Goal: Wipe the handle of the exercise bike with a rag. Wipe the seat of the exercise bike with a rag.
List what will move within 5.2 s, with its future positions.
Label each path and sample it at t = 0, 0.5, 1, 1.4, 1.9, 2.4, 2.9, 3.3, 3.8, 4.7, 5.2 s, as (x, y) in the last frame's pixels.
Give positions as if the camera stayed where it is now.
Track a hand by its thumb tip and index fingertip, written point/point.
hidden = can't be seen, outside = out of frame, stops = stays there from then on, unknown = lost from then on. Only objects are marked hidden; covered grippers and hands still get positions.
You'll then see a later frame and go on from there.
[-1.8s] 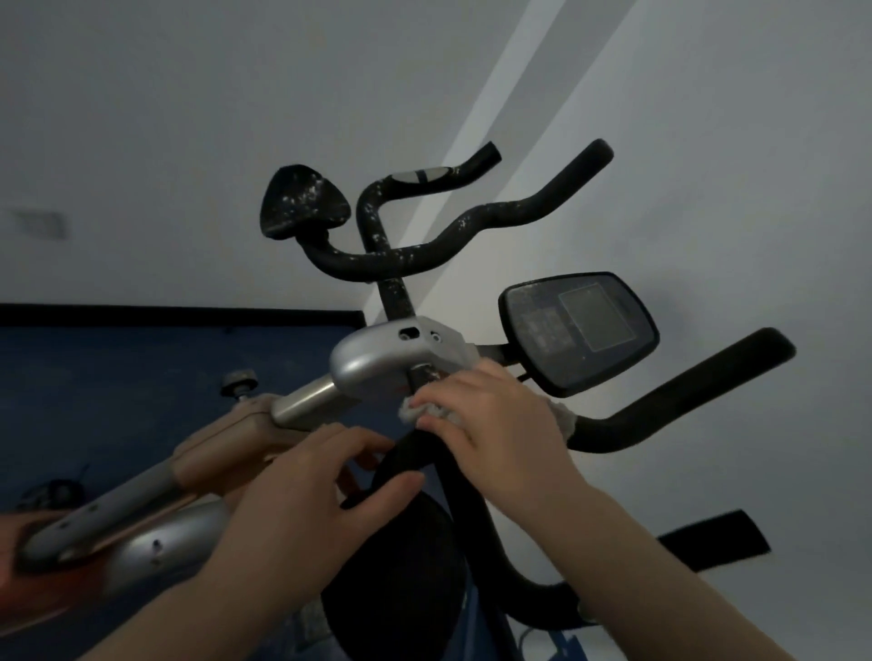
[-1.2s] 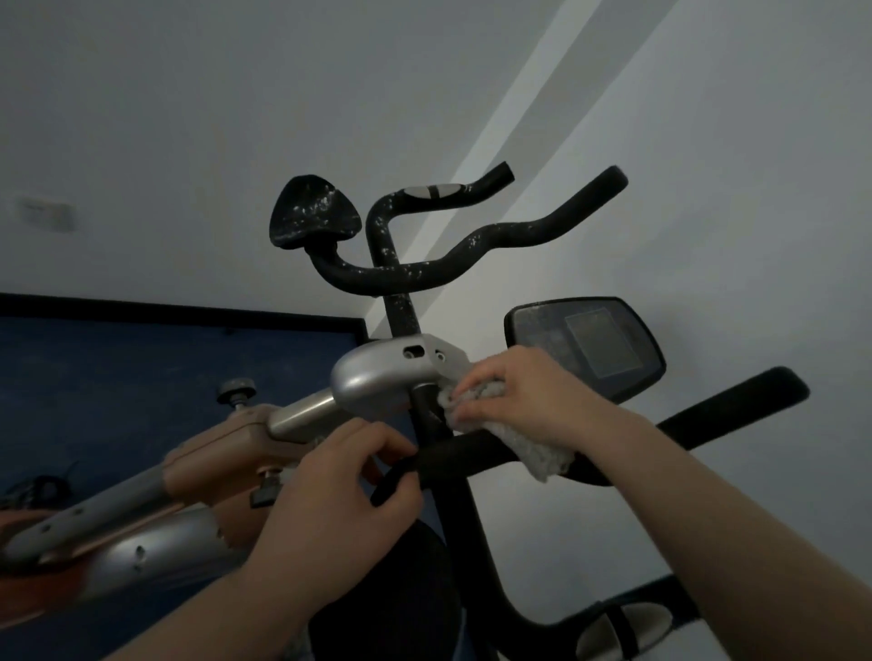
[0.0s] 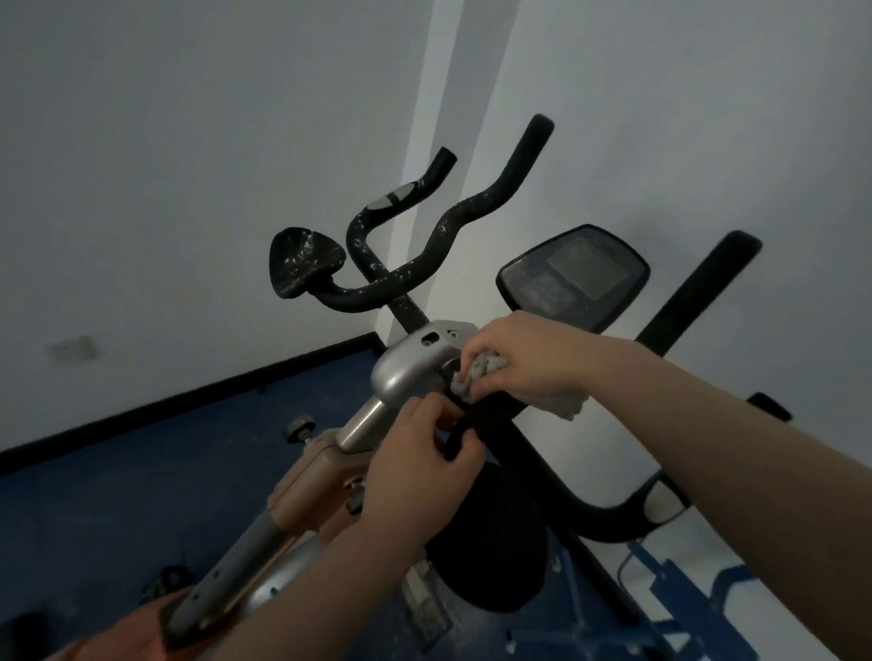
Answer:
light gray rag: (490, 375) (362, 568) outside hidden hidden outside outside outside outside (236, 248) (314, 240)
left hand: (481, 430)/(474, 426) (208, 542)/(211, 525) unknown
right hand: (468, 396)/(460, 380) (316, 597)/(343, 532) outside unknown

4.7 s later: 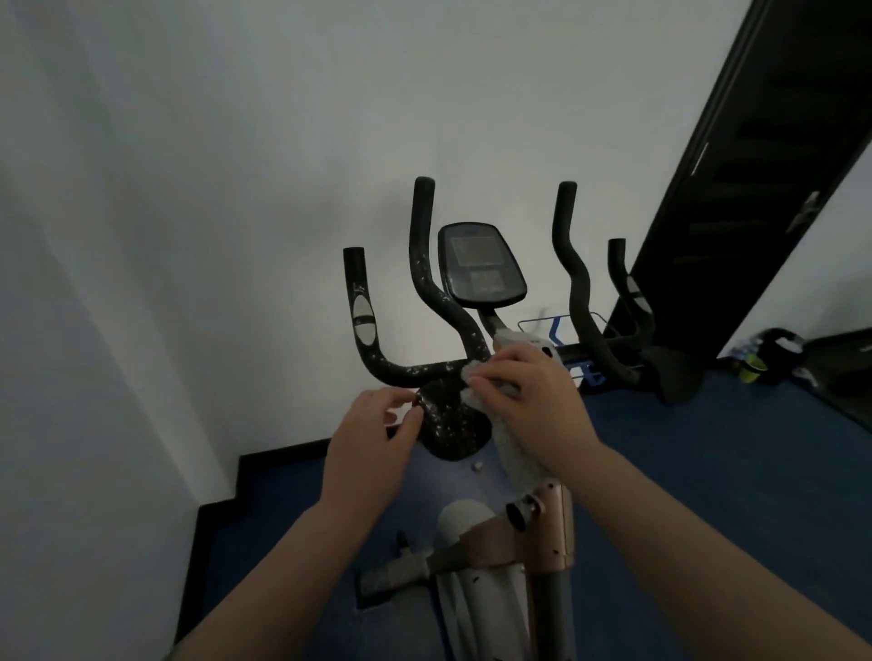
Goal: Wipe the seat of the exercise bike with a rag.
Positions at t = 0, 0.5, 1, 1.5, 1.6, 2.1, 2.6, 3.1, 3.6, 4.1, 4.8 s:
light gray rag: (507, 436) (450, 390) (514, 492) (465, 469) (478, 477) (481, 460) (501, 468) (510, 481) (485, 430) (499, 357) (510, 368)
left hand: (419, 408)/(419, 396) (416, 398)/(423, 380) (416, 401)/(427, 384) (414, 400)/(422, 386) (414, 401)/(424, 387) (397, 406)/(417, 393) (413, 392)/(424, 380) (422, 388)/(431, 378) (458, 357)/(455, 348) (445, 332)/(447, 323) (462, 315)/(466, 313)
right hand: (471, 381)/(470, 373) (458, 403)/(444, 401) (472, 449)/(462, 443) (445, 420)/(434, 406) (453, 438)/(439, 428) (439, 409)/(426, 398) (455, 422)/(438, 416) (467, 414)/(456, 410) (470, 372)/(463, 364) (470, 308)/(471, 309) (475, 341)/(479, 331)

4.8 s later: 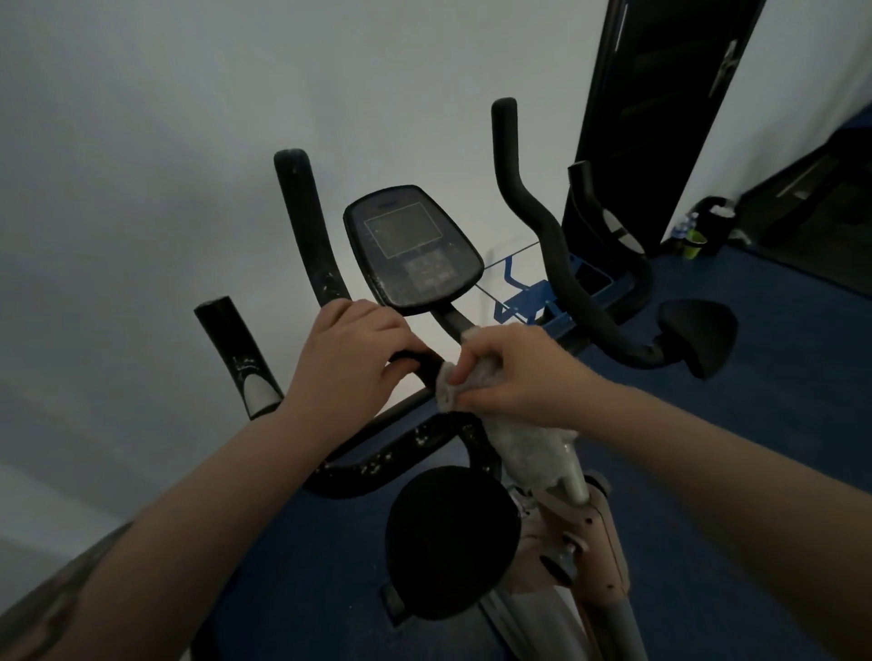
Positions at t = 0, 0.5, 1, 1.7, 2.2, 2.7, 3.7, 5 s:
light gray rag: (515, 433) (551, 448) (493, 442) (522, 442) (531, 382) (505, 376) (490, 374) (505, 377)
left hand: (416, 359)/(421, 351) (438, 374)/(440, 362) (438, 378)/(449, 370) (446, 373)/(450, 368) (461, 389)/(431, 355) (463, 387)/(418, 360) stops
right hand: (449, 403)/(451, 385) (476, 430)/(477, 406) (489, 465)/(483, 450) (496, 418)/(495, 393) (537, 379)/(515, 358) (516, 361)/(479, 374) (490, 384)/(469, 367) (495, 370)/(488, 359)

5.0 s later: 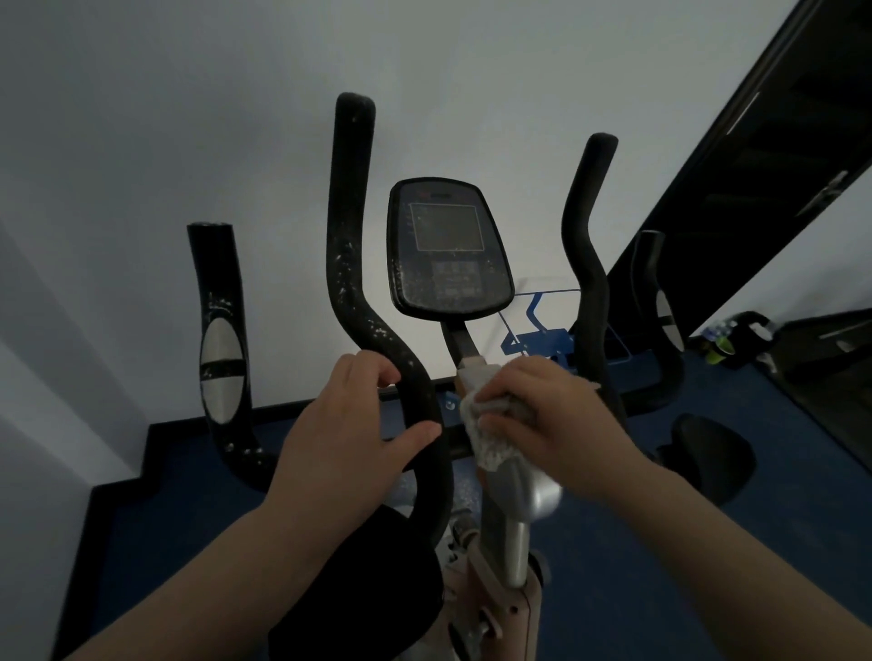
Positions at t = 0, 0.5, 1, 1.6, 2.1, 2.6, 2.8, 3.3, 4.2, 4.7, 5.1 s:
light gray rag: (489, 429) (464, 417) (461, 282) (397, 53) (372, 132) (379, 217) (385, 260) (424, 331) (341, 166) (350, 247) (345, 243)
left hand: (442, 422)/(404, 376) (439, 426)/(407, 381) (327, 172)/(317, 145) (342, 156)/(335, 129) (337, 161)/(337, 137) (332, 135)/(336, 117) (329, 160)/(333, 124) (343, 251)/(340, 197) (326, 97)/(340, 88) (334, 129)/(343, 113) (345, 174)/(347, 130)
right hand: (481, 417)/(478, 402) (461, 425)/(457, 410) (450, 277)/(444, 245) (366, 50)/(359, 14) (350, 92)/(367, 77) (364, 159)/(380, 153) (352, 216)/(371, 208) (369, 310)/(374, 295) (349, 164)/(338, 153) (333, 251)/(335, 233) (326, 246)/(334, 227)

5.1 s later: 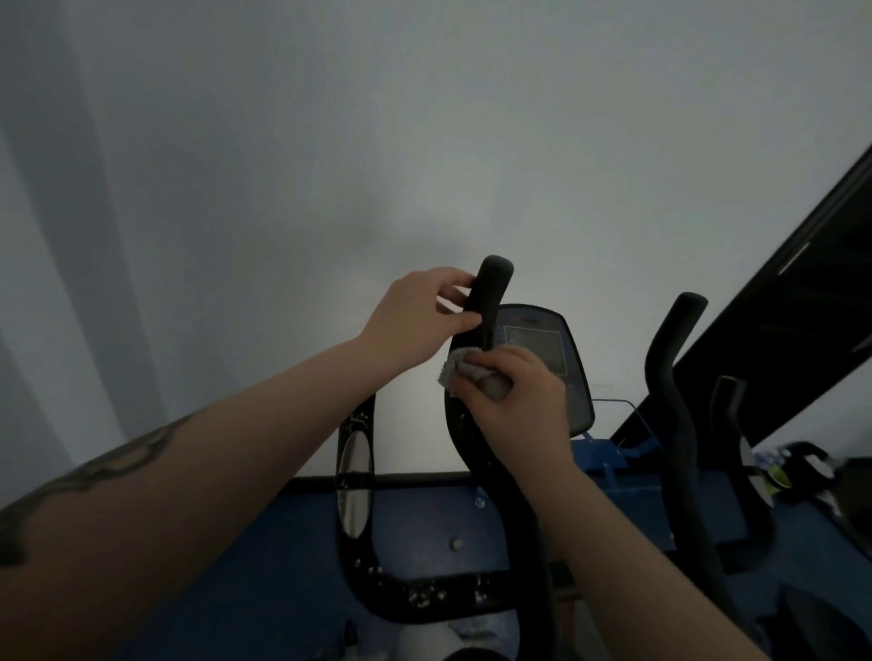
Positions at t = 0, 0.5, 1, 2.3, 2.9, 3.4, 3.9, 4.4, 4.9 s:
light gray rag: (470, 375) (477, 381) (546, 502) (479, 566) (440, 581) (432, 584) (413, 576) (403, 586) (349, 597)
left hand: (480, 317)/(483, 281) (467, 313)/(478, 281) (481, 416)/(461, 342) (414, 642)/(407, 601) (347, 481)/(343, 437) stops
right hand: (454, 376)/(462, 359) (465, 383)/(460, 359) (553, 495)/(527, 494) (480, 574)/(468, 555) (433, 590)/(421, 561) (421, 599)/(413, 571) (394, 580)/(398, 559) (383, 597)/(394, 573) (318, 604)/(334, 589)

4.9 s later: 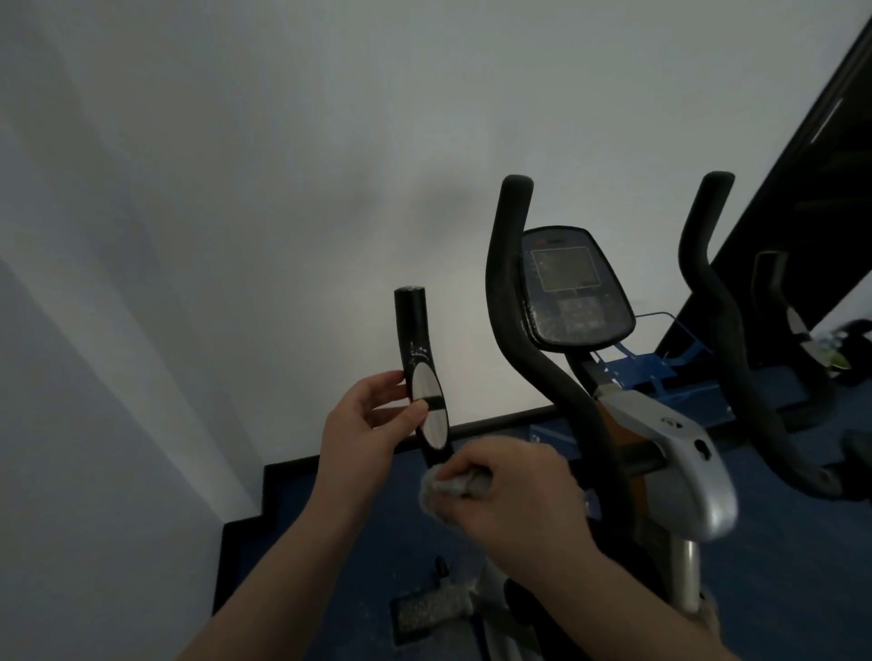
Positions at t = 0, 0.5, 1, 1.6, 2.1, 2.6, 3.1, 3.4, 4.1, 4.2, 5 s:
light gray rag: (450, 488) (434, 426) (432, 349) (446, 348) (465, 421) (470, 440) (424, 342) (477, 381) (452, 325) (448, 335) (524, 494)
left hand: (423, 405)/(408, 371) (380, 385)/(412, 380) (433, 444)/(418, 378) (404, 426)/(413, 380) (408, 424)/(415, 378) (414, 421)/(420, 376) (405, 406)/(413, 375) (401, 353)/(398, 329) (414, 343)/(407, 320) (412, 343)/(406, 321) (418, 365)/(399, 330)
right hand: (426, 497)/(436, 484) (426, 427)/(426, 415) (432, 347)/(433, 331) (448, 347)/(445, 333) (449, 376)/(458, 370) (444, 399)/(446, 400) (403, 350)/(407, 334) (436, 345)/(435, 333) (403, 267)/(403, 258) (415, 270)/(412, 261) (456, 459)/(454, 454)

